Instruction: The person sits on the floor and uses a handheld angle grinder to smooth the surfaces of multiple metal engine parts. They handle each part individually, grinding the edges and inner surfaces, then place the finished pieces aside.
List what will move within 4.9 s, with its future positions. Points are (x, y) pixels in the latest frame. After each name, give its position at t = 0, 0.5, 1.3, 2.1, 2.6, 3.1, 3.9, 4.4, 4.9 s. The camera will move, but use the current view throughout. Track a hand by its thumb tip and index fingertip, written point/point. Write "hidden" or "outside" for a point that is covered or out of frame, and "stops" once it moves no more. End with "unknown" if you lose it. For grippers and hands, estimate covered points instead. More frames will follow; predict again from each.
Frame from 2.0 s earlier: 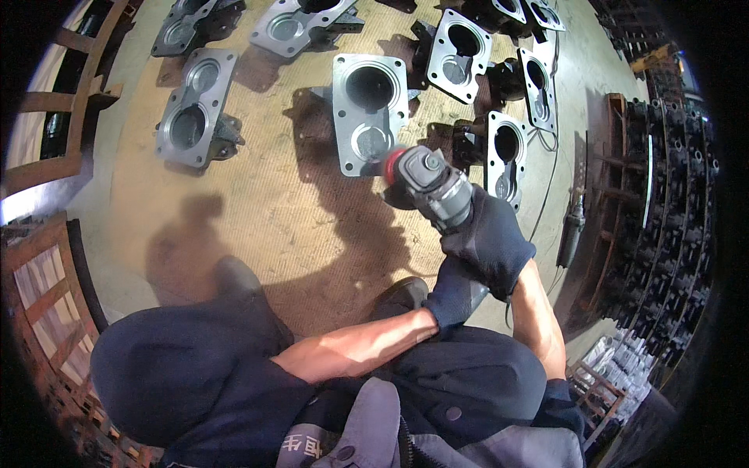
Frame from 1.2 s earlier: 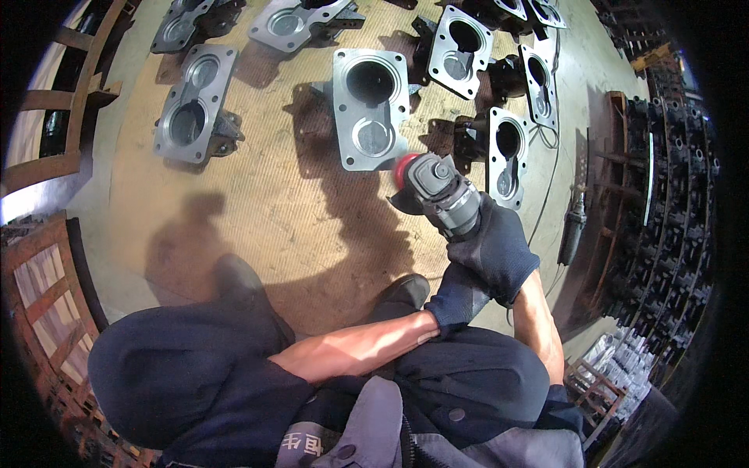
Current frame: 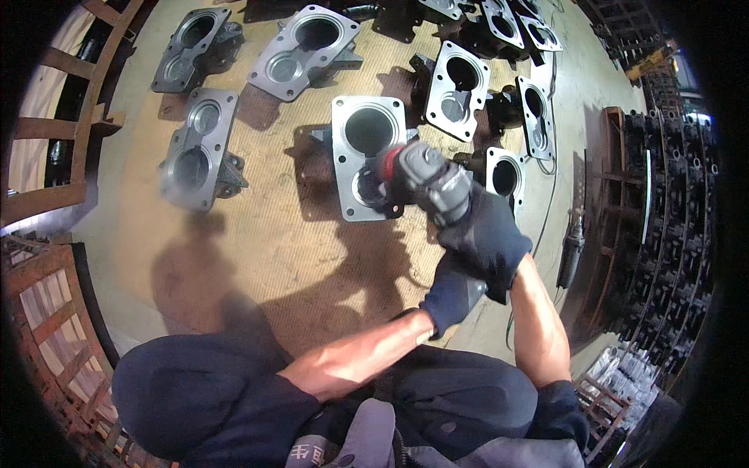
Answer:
grey angle grinder with red attachment: (447, 192) (458, 153) (428, 112) (455, 159) (434, 135) (435, 134) (428, 145) (602, 91) (558, 146)
left hand: (486, 242)/(495, 230) (504, 220)/(508, 203) (480, 180)/(480, 166) (471, 208)/(477, 199) (488, 184)/(498, 172) (496, 181)/(503, 169) (475, 225)/(471, 201) (567, 241)/(546, 206) (569, 269)/(581, 234)
right hand: (446, 229)/(454, 197) (449, 187)/(455, 160) (423, 156)/(431, 131) (439, 203)/(441, 169) (450, 176)/(444, 144) (448, 174)/(441, 140) (419, 191)/(424, 164) (569, 151)/(569, 130) (543, 199)/(542, 156)

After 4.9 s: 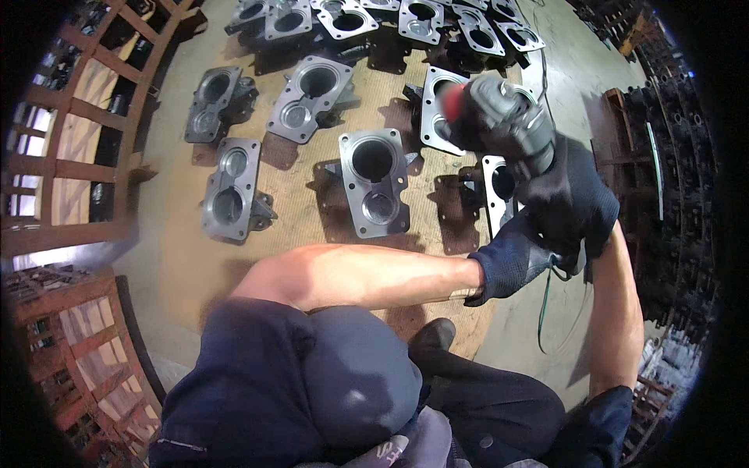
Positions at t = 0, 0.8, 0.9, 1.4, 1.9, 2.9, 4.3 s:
grey angle grinder with red attachment: (527, 140) (423, 192) (432, 184) (399, 104) (385, 127) (332, 91) (348, 64)
left hand: (563, 251)/(570, 217) (478, 262)/(480, 249) (474, 238)/(478, 232) (464, 184)/(469, 170) (459, 201)/(465, 192) (411, 154)/(416, 158) (416, 109)/(419, 102)
right hand: (518, 191)/(512, 153) (418, 219)/(422, 193) (420, 214)/(422, 185) (393, 134)/(395, 112) (377, 148)/(381, 124) (335, 115)/(341, 101) (356, 85)/(355, 72)

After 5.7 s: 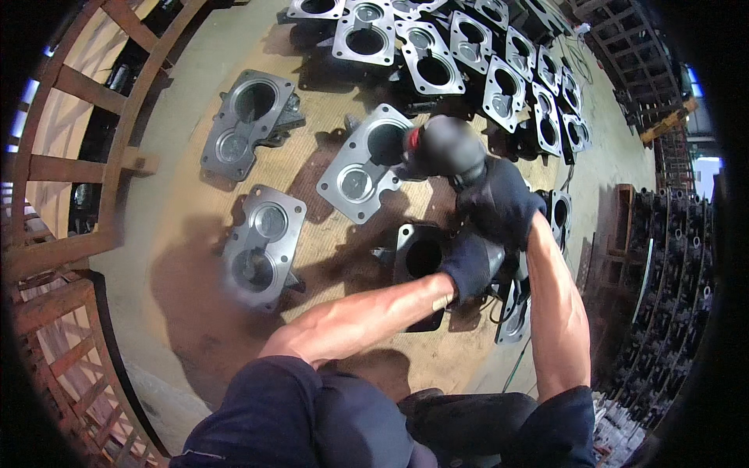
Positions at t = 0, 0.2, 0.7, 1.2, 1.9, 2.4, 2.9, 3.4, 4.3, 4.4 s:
grey angle grinder with red attachment: (466, 165) (447, 202) (438, 205) (415, 220) (353, 225) (326, 189) (321, 188) (314, 201) (322, 188) (314, 202)
left hand: (490, 249)/(493, 242) (488, 294)/(493, 278) (478, 296)/(483, 281) (447, 297)/(459, 282) (418, 293)/(423, 265) (397, 268)/(403, 246) (397, 257)/(402, 230) (388, 262)/(399, 241) (390, 259)/(400, 234) (386, 268)/(395, 244)
right hand: (456, 200)/(462, 179) (444, 242)/(450, 211) (435, 240)/(443, 218) (402, 262)/(406, 236) (349, 270)/(357, 244) (328, 242)/(336, 210) (330, 236)/(336, 212) (322, 247)/(330, 216) (329, 239)/(335, 212) (322, 251)/(328, 222)

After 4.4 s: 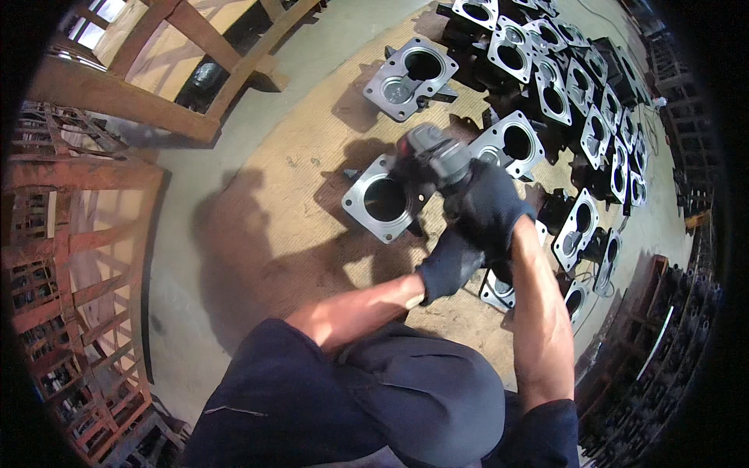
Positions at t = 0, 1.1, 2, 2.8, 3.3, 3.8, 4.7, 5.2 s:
grey angle grinder with red attachment: (449, 166) (384, 230) (428, 256) (462, 163) (465, 111) (466, 113) (549, 85) (494, 97)
left hand: (488, 242)/(496, 227) (440, 310)/(445, 281) (478, 317)/(491, 294) (495, 246)/(501, 226) (505, 192)/(508, 184) (501, 197)/(503, 182) (577, 178)/(577, 176) (544, 188)/(542, 189)
right hand: (454, 205)/(461, 185) (399, 263)/(410, 232) (439, 288)/(453, 252) (472, 196)/(476, 179) (465, 146)/(472, 135) (465, 152)/(473, 138) (544, 126)/(545, 112) (499, 144)/(494, 126)

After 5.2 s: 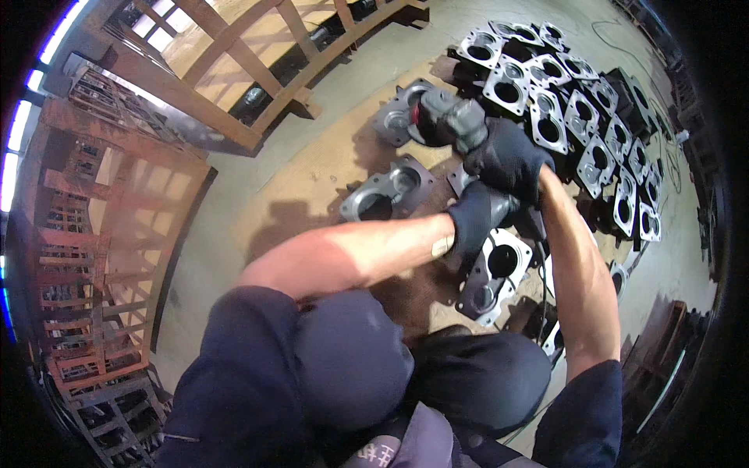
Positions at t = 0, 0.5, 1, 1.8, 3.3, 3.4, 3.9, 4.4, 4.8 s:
grey angle grinder with red attachment: (467, 126) (453, 161) (424, 143) (441, 117) (432, 109) (414, 120) (456, 92) (457, 93) (463, 87)
left hand: (518, 207)/(519, 209) (500, 225)/(506, 232) (470, 210)/(474, 213) (485, 182)/(492, 176) (473, 168)/(478, 164) (469, 172)/(477, 169) (490, 159)/(497, 151) (491, 155)/(497, 151) (495, 148)/(501, 151)
right hand: (470, 166)/(470, 152) (455, 187)/(459, 167) (424, 164)/(433, 145) (437, 139)/(442, 128) (424, 130)/(434, 122) (419, 133)/(429, 125) (452, 114)/(460, 110) (459, 114)/(464, 107) (461, 113)/(469, 107)

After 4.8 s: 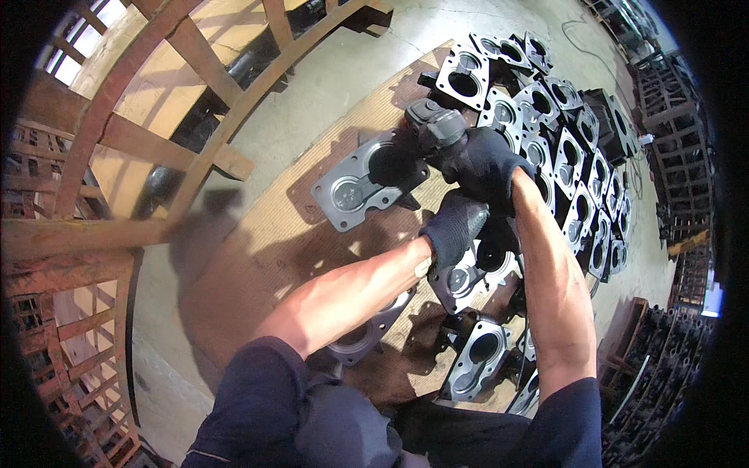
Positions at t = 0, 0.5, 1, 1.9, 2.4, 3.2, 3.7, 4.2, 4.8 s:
grey angle grinder with red attachment: (447, 133) (459, 159) (439, 158) (415, 193) (411, 220) (409, 224) (373, 195) (408, 221) (445, 204)
left hand: (481, 217)/(485, 217) (492, 247)/(492, 239) (476, 243)/(477, 242) (472, 273)/(475, 261) (469, 298)/(476, 287) (468, 304)/(472, 296) (442, 280)/(448, 272) (464, 311)/(470, 303) (486, 290)/(488, 283)
right hand: (446, 177)/(454, 164) (456, 195)/(466, 181) (442, 193)/(451, 178) (418, 234)/(426, 219) (422, 262)/(428, 234) (406, 263)/(422, 231) (384, 239)/(391, 212) (407, 261)/(423, 233) (446, 247)/(453, 222)

